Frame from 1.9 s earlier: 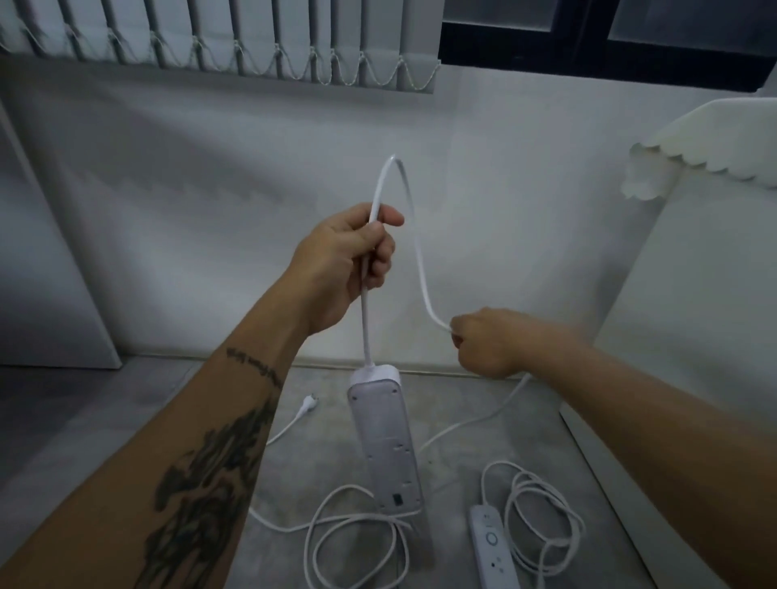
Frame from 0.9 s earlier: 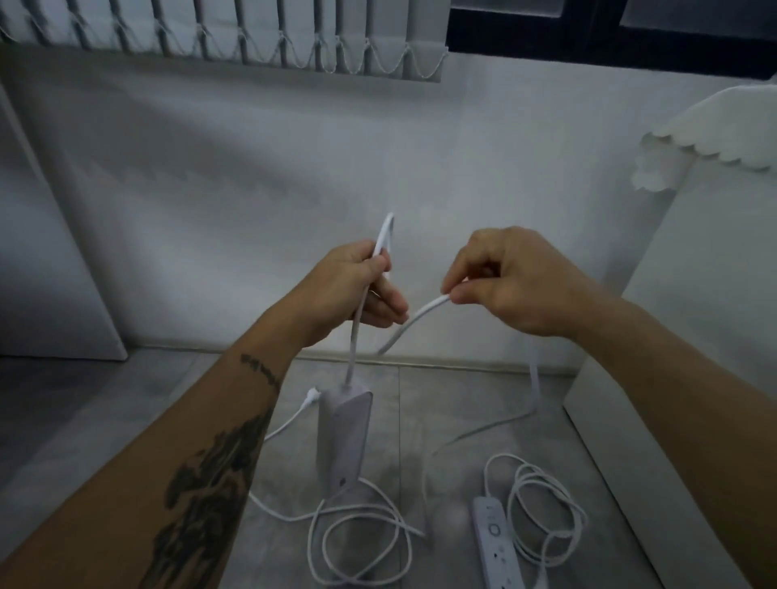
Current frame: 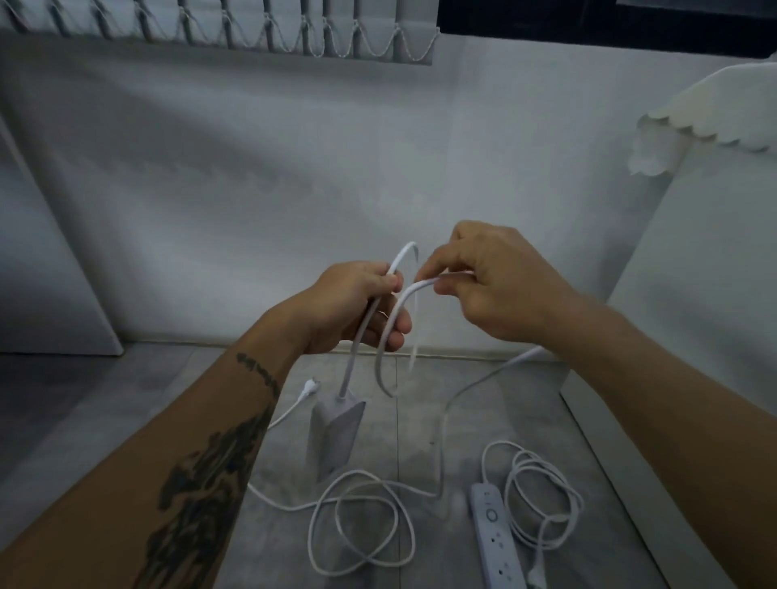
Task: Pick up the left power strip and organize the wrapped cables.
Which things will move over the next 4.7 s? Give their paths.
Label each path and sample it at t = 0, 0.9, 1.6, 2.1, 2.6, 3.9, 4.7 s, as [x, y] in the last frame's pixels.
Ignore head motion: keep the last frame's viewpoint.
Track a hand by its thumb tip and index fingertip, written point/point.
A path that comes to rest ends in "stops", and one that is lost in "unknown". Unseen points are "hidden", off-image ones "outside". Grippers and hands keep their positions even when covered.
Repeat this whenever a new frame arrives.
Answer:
white power strip with long cord: [335, 435] [317, 435] [317, 444] [311, 416] [330, 433] [324, 472] [328, 452]
left hand: [396, 278]/[408, 295] [375, 286]/[385, 315] [377, 264]/[373, 283] [310, 232]/[331, 242] [384, 305]/[393, 310] [376, 307]/[386, 318] [370, 249]/[362, 285]
right hand: [435, 281]/[417, 277] [469, 268]/[472, 268] [480, 305]/[488, 323] [475, 395]/[483, 403] [408, 338]/[404, 326] [442, 303]/[439, 299] [481, 319]/[486, 329]

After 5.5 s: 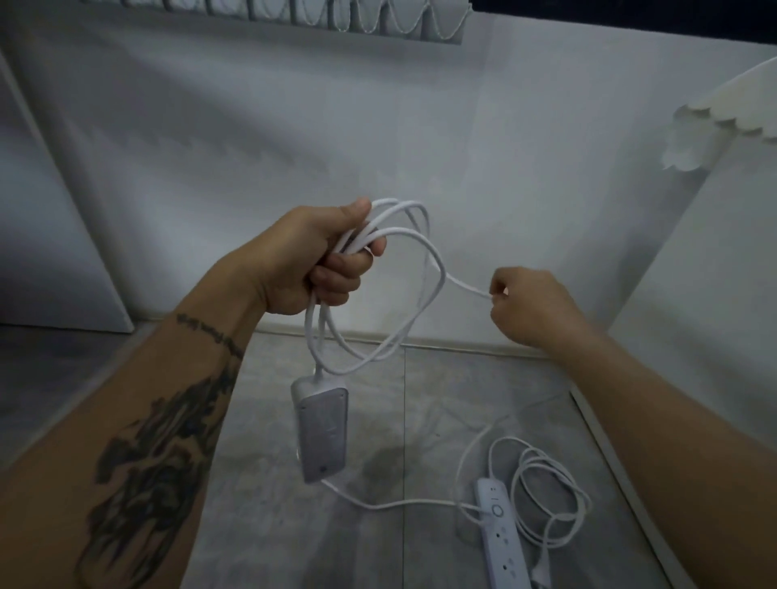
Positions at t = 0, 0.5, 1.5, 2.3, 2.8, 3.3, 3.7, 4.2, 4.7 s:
white power strip with long cord: [321, 426] [351, 385] [377, 464] [345, 414] [350, 392] [319, 421] [336, 397] [383, 507] [277, 407]
left hand: [370, 209]/[376, 253] [335, 165]/[340, 192] [421, 286]/[439, 300] [399, 232]/[404, 257] [364, 200]/[377, 218] [329, 185]/[347, 194] [363, 269]/[384, 268] [422, 243]/[436, 282] [335, 187]/[342, 216]
right hand: [500, 297]/[492, 299] [503, 428]/[509, 440] [454, 259]/[468, 236] [531, 291]/[522, 307] [491, 354]/[496, 352] [528, 376]/[538, 398] [461, 344]/[438, 345] [458, 245]/[479, 239] [545, 319]/[543, 336]

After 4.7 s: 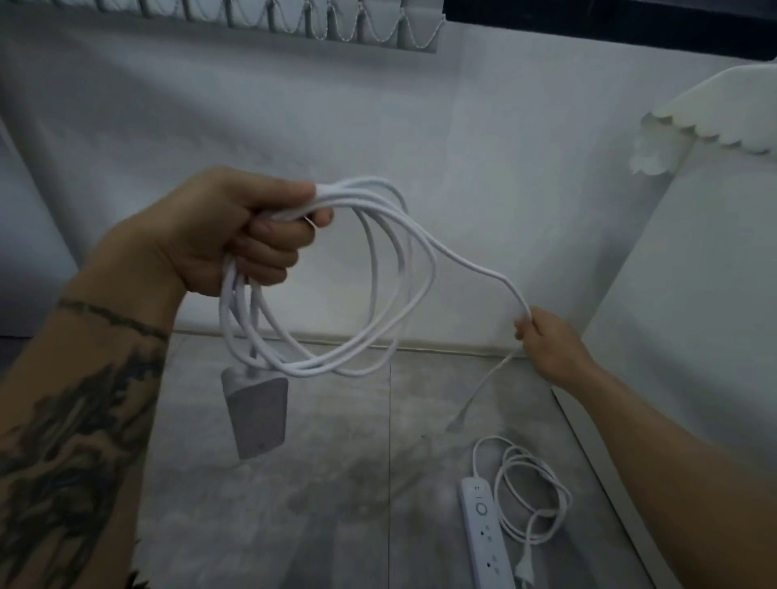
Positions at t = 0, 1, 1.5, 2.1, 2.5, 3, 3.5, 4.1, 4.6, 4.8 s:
white power strip with long cord: [256, 410] [324, 427] [335, 494] [328, 435] [338, 478] [353, 440] [336, 476] [341, 471] [303, 409] [332, 413]
left hand: [309, 192]/[315, 220] [356, 278]/[368, 281] [397, 299]/[411, 318] [397, 286]/[388, 294] [389, 281]/[374, 295] [407, 289]/[391, 307] [407, 310]/[399, 325] [383, 269]/[382, 281] [388, 298]/[405, 292] [388, 286]/[395, 284]
right hand: [522, 319]/[521, 335] [425, 405]/[403, 409] [429, 281]/[457, 275] [446, 293]/[452, 275] [436, 306]/[434, 308] [424, 330]/[427, 302] [421, 331]/[430, 321] [413, 373]/[429, 395] [479, 267]/[473, 267] [441, 305]/[434, 310]

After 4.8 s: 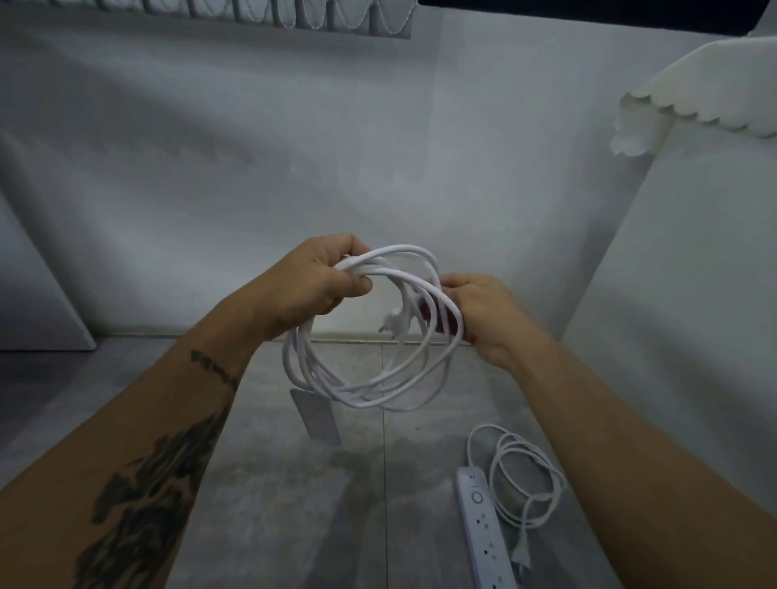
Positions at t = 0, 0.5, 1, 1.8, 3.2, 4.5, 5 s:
white power strip with long cord: [316, 413] [320, 479] [332, 446] [305, 429] [345, 466] [426, 426] [413, 475]
left hand: [367, 281]/[373, 277] [372, 272]/[365, 272] [364, 274]/[353, 276] [348, 298]/[347, 287] [375, 276]/[373, 275] [402, 315]/[413, 282] [386, 310]/[375, 303]
right hand: [423, 297]/[416, 302] [411, 310]/[410, 303] [413, 331]/[415, 317] [445, 332]/[461, 335] [468, 370]/[463, 353] [420, 346]/[434, 334] [440, 350]/[438, 361]

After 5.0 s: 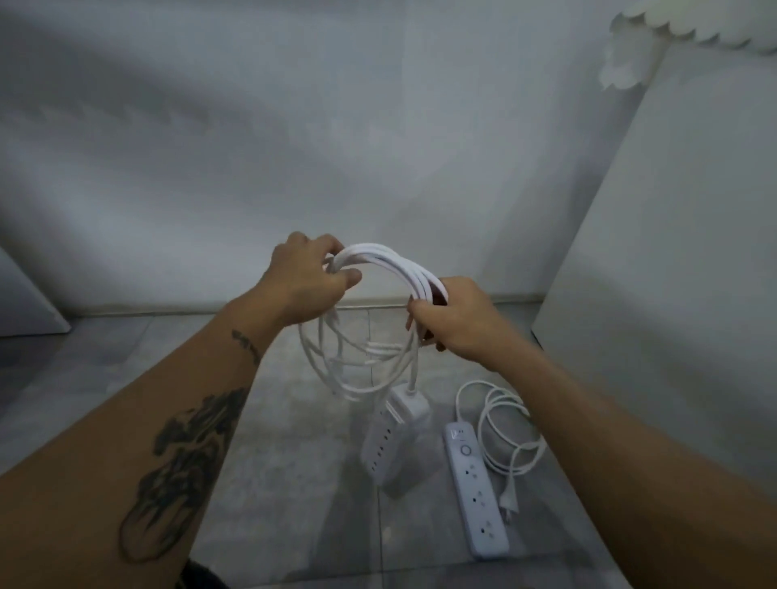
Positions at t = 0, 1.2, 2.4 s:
white power strip with long cord: [393, 435] [443, 464] [373, 402]
white power strip with round button: [475, 488] [478, 487] [419, 384]
left hand: [357, 269]/[346, 262] [365, 367]/[373, 364] [316, 325]/[317, 323]
right hand: [417, 307]/[415, 319] [509, 389]/[511, 393] [401, 345]/[443, 337]

